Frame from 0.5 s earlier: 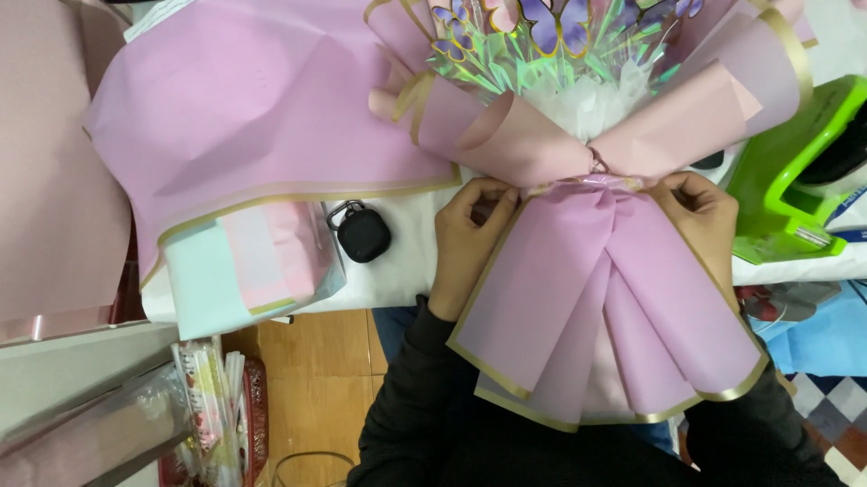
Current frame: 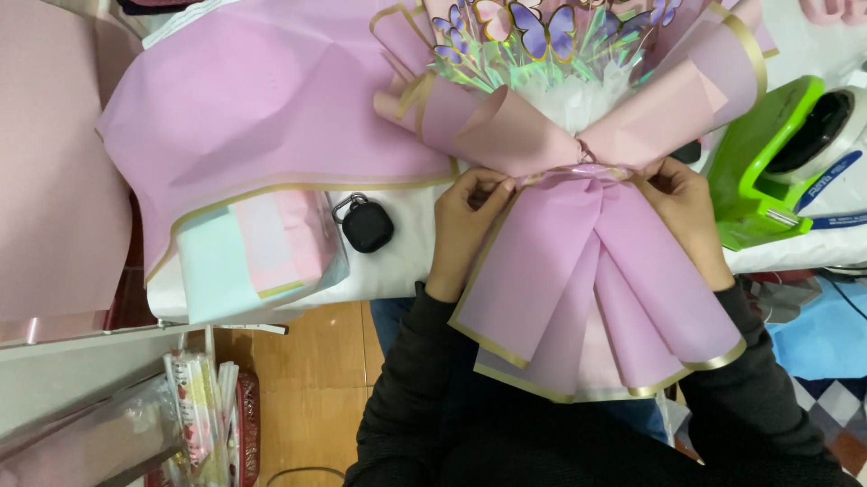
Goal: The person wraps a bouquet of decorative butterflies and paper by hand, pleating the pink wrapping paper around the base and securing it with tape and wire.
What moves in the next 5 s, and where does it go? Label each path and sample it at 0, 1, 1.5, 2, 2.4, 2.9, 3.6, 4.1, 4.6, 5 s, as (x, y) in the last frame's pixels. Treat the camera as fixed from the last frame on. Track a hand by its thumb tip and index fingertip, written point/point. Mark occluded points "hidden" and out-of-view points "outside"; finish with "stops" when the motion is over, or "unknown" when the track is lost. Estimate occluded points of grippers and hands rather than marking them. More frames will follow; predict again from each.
butterfly bouquet wrapped in pink paper: (585, 162) (580, 151) (563, 147) (563, 146) (564, 147) (610, 154) (616, 150) (611, 154) (639, 130) (653, 125)
left hand: (511, 183)/(509, 186) (507, 171)/(504, 172) (495, 169)/(493, 168) (495, 170)/(485, 167) (492, 177)/(482, 180) (563, 158)/(585, 156) (568, 164)/(588, 167) (569, 170)/(580, 169) (534, 169)/(552, 158) (641, 241)/(653, 161)
right hand: (628, 173)/(635, 180) (626, 163)/(633, 168) (611, 170)/(614, 174) (602, 172)/(600, 170) (603, 181)/(592, 171) (783, 211)/(756, 191) (671, 184)/(626, 166) (681, 193)/(620, 177) (741, 213)/(730, 162) (659, 240)/(681, 145)

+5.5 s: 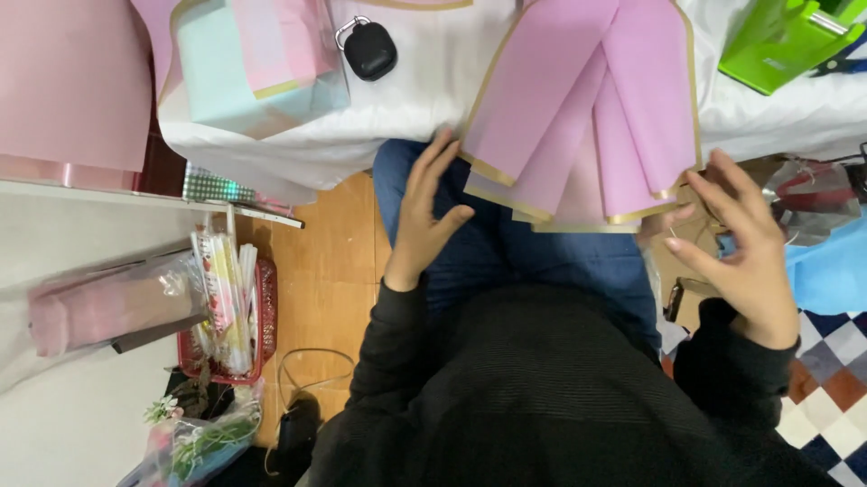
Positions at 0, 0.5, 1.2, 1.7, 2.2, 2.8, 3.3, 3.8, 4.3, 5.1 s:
butterfly bouquet wrapped in pink paper: (596, 81) (584, 46) (653, 36) (609, 54) (584, 31) (577, 53) (573, 47) (561, 51) (601, 74) (598, 74)
left hand: (475, 196)/(455, 139) (542, 196)/(523, 144) (565, 167)/(569, 142) (418, 125)/(422, 111) (532, 85)/(503, 22) (539, 86)/(512, 37) (520, 63)/(516, 14) (511, 42)/outside (543, 78)/(538, 14) (580, 124)/(566, 74)
right hand: (672, 235)/(698, 168) (740, 53)/(752, 30) (694, 57)/(683, 20) (648, 61)/(658, 1) (631, 39)/outside (604, 83)/(606, 32) (592, 52)/(606, 2) (631, 85)/(640, 40) (633, 91)/(641, 39) (596, 104)/(624, 57)

